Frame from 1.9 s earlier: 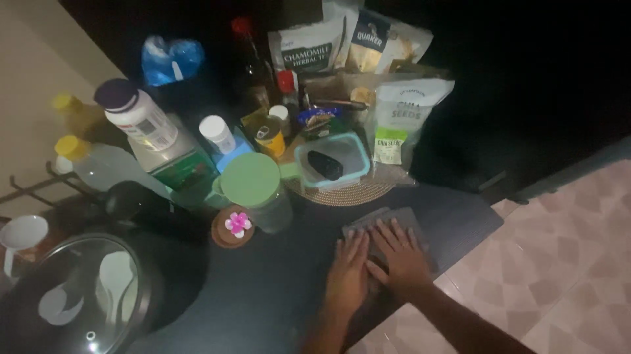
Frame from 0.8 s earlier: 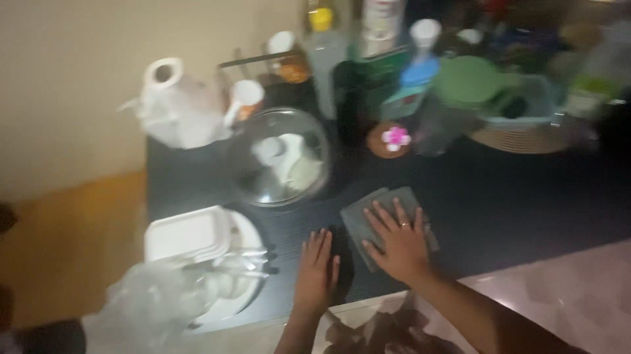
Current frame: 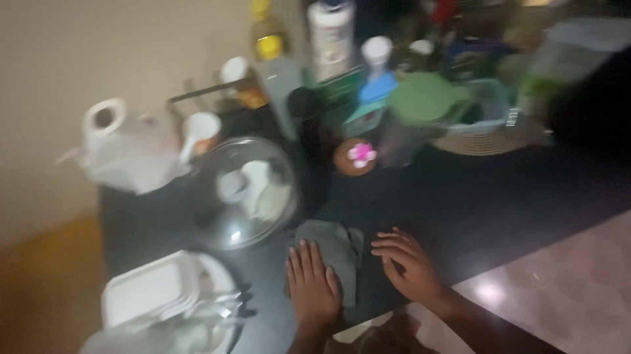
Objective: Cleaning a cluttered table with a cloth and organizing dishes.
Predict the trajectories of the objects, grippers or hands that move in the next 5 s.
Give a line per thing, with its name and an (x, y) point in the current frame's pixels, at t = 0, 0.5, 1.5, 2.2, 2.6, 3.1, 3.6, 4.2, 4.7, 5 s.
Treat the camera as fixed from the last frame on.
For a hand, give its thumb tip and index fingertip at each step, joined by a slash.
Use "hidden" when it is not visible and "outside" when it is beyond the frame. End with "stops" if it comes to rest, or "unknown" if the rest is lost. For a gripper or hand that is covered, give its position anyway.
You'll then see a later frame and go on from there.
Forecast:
gray cleaning cloth: (327, 260) (519, 187) (424, 223) (311, 268) (442, 203) (586, 188) (416, 218) (462, 208) (469, 162) (430, 140)
clear pitcher with green lid: (416, 116) (416, 116) (416, 116) (416, 116) (416, 116) (416, 116) (416, 116) (425, 121) (408, 97) (354, 127)
left hand: (329, 268)/(311, 243) (496, 210)/(493, 175) (365, 246)/(358, 224) (321, 276)/(294, 254) (444, 223)/(423, 196) (491, 235)/(493, 208) (364, 267)/(362, 247) (453, 140)/(401, 98) (483, 95)/(420, 70) (432, 132)/(374, 102)
right hand: (383, 257)/(375, 253) (497, 204)/(490, 184) (404, 240)/(411, 204) (347, 253)/(335, 239) (443, 221)/(436, 197) (543, 206)/(558, 172) (411, 245)/(399, 207) (448, 235)/(443, 200) (449, 187)/(444, 152) (426, 157)/(418, 128)

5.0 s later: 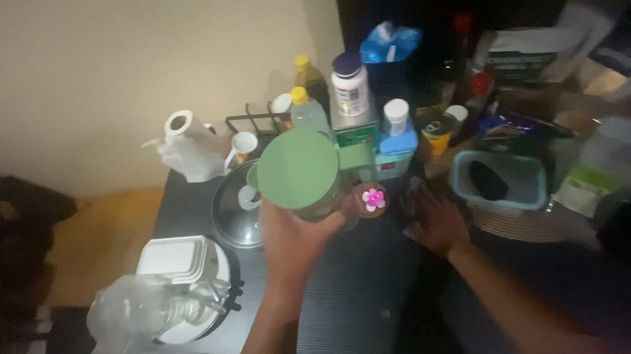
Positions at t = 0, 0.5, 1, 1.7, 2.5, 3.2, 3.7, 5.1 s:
gray cleaning cloth: (419, 206) (397, 255) (410, 276) (443, 301) (372, 267) (416, 261) (333, 277) (177, 204)
clear pitcher with green lid: (308, 181) (316, 198) (366, 179) (416, 175) stops
left hand: (347, 207)/(301, 168) (353, 218)/(315, 186) (404, 195)/(360, 165) (450, 193)/(406, 164) (334, 287)/(325, 268) (268, 323)/(265, 310) (203, 310)/(204, 297) (169, 210)/(161, 188)
right hand: (415, 222)/(415, 191) (394, 283)/(381, 249) (409, 297)/(390, 277) (427, 335)/(415, 296) (467, 253)/(463, 237) (384, 272)/(390, 241) (307, 292)/(318, 264) (229, 308)/(239, 289)

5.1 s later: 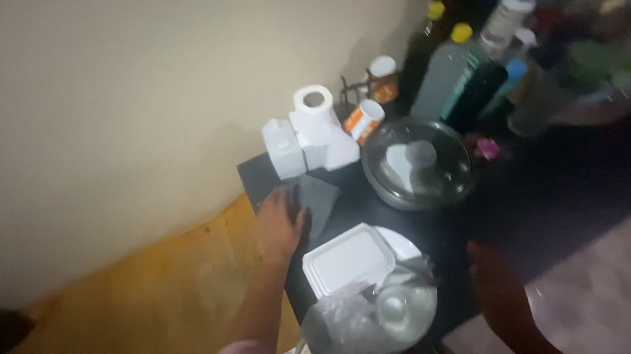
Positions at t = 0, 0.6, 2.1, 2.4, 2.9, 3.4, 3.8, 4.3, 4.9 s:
gray cleaning cloth: (306, 205) (293, 216) (305, 215) (305, 215) (305, 215) (305, 215) (317, 216) (437, 246) (453, 227)
white plate stacked with containers, glass, cutlery and plastic bag: (373, 285) (373, 285) (411, 282) (460, 264) (535, 226) (572, 200) stops
left hand: (301, 213)/(277, 192) (312, 231)/(309, 206) (343, 251)/(364, 260) (399, 237)/(405, 249) (485, 199)/(480, 206) (437, 215)/(435, 228) (331, 223)/(318, 210) (421, 269)/(417, 246) (498, 238)/(495, 225)
right hand: (473, 272)/(469, 251) (449, 297)/(436, 295) (482, 297)/(476, 289) (533, 276)/(520, 270) (611, 234)/(599, 231) outside (587, 211)/(579, 199) (435, 262)/(427, 239) (529, 229)/(518, 212)

